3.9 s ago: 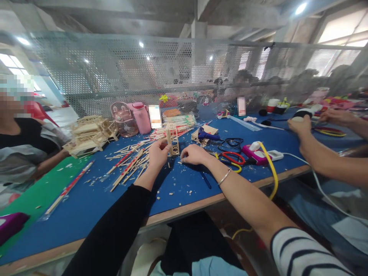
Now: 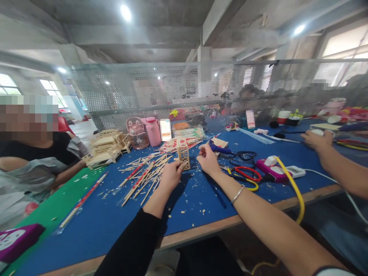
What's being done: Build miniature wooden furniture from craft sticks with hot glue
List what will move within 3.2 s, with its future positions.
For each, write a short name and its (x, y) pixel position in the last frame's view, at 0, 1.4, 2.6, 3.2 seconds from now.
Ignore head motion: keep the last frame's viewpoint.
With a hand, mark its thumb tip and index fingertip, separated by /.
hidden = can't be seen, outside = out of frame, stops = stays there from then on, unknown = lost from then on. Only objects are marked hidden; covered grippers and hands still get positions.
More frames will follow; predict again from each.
left hand: (186, 164)/(186, 170) (176, 162)/(174, 164) (181, 162)/(181, 160) (185, 159)/(182, 160)
right hand: (199, 157)/(198, 149) (188, 159)/(189, 160) stops

